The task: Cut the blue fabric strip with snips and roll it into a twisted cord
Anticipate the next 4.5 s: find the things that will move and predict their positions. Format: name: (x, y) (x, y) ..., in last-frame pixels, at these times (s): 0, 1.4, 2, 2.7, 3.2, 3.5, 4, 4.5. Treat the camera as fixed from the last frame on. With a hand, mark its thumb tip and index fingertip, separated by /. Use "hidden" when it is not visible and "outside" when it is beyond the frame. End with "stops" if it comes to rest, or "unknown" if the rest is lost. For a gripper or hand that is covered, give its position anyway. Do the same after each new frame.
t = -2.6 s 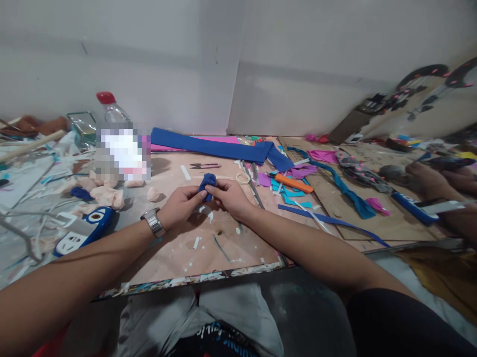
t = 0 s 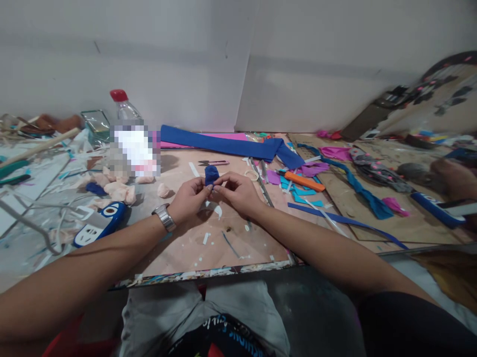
small rolled blue fabric bud: (211, 176) (210, 177) (209, 178) (211, 177) (217, 183) (216, 182) (213, 178) (209, 172)
left hand: (218, 186)/(214, 189) (213, 184)/(211, 189) (218, 189)/(216, 186) (216, 182)/(214, 187) (225, 190)/(220, 197) (224, 187)/(222, 196) (221, 185)/(219, 191) (215, 182)/(212, 187)

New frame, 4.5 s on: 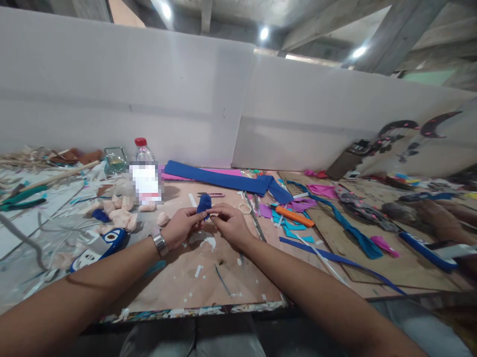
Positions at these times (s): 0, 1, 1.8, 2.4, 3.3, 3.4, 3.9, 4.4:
small rolled blue fabric bud: (204, 203) (205, 203) (208, 205) (209, 206) (212, 212) (209, 215) (212, 221) (209, 225)
right hand: (211, 217)/(206, 213) (208, 213)/(207, 212) (209, 215)/(207, 214) (207, 215)/(215, 213) (206, 220)/(212, 209) (204, 223)/(208, 211) stops

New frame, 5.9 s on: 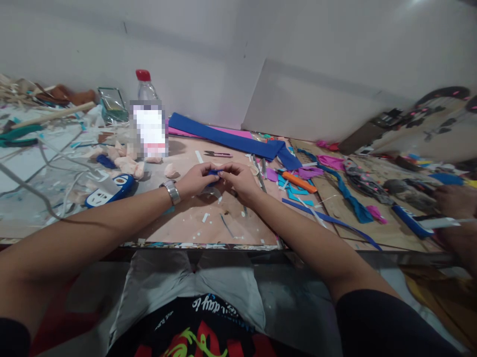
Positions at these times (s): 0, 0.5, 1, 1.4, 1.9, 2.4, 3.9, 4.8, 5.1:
left hand: (223, 178)/(221, 175) (222, 178)/(217, 175) (223, 180)/(219, 174) (222, 170)/(221, 172) (219, 170)/(219, 173) (218, 164)/(216, 169) (221, 168)/(218, 170) (222, 177)/(220, 167) (220, 175)/(218, 167)

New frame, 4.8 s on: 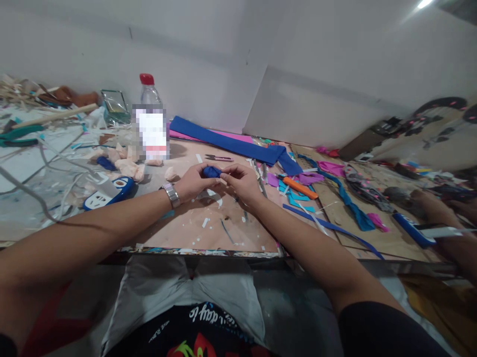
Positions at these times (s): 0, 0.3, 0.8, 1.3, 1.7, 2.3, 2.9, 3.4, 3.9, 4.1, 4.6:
small rolled blue fabric bud: (211, 173) (210, 172) (210, 173) (207, 171) (208, 171) (212, 172) (213, 164) (218, 167) (225, 171) stops
left hand: (223, 182)/(220, 172) (221, 180)/(219, 171) (219, 180)/(217, 172) (222, 175)/(217, 170) (222, 176)/(217, 170) (226, 183)/(221, 168) (223, 176)/(222, 171) (226, 177)/(221, 178) (227, 181)/(220, 183) (228, 181)/(219, 184) (225, 182)/(217, 186)
right hand: (219, 175)/(221, 173) (219, 173)/(221, 174) (218, 174)/(219, 175) (221, 173)/(218, 173) (218, 175)/(220, 181) (222, 174)/(225, 180) (219, 176)/(221, 183) (219, 176)/(219, 167) (217, 179)/(220, 173) stops

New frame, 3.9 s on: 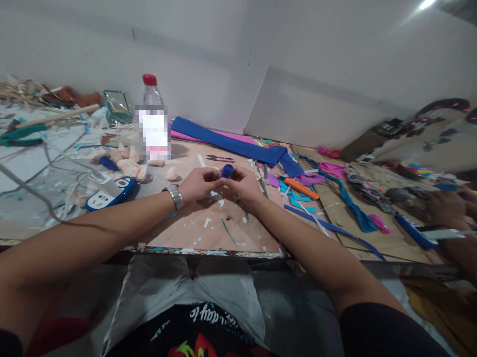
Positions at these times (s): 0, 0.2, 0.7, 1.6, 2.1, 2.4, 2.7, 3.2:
small rolled blue fabric bud: (227, 172) (227, 171) (228, 170) (223, 176) (219, 177) (219, 177) (219, 177) (217, 172)
left hand: (229, 182)/(221, 184) (230, 182)/(221, 185) (227, 182)/(219, 187) (227, 181)/(229, 171) (224, 182)/(227, 174) (225, 180)/(225, 176) (224, 181)/(225, 176) (223, 177)/(223, 167)
right hand: (219, 180)/(222, 174) (218, 179)/(221, 174) (219, 178)/(223, 177) (223, 184)/(220, 184) (221, 184)/(221, 186) (220, 183)/(218, 183) stops

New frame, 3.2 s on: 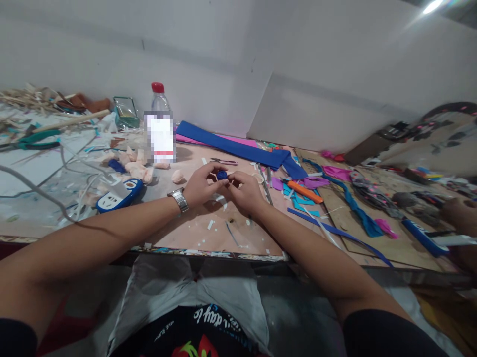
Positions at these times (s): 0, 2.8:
small rolled blue fabric bud: (221, 176) (123, 170)
left hand: (227, 180)/(227, 171) (227, 173)/(228, 189)
right hand: (224, 181)/(224, 184) (238, 156)/(240, 152)

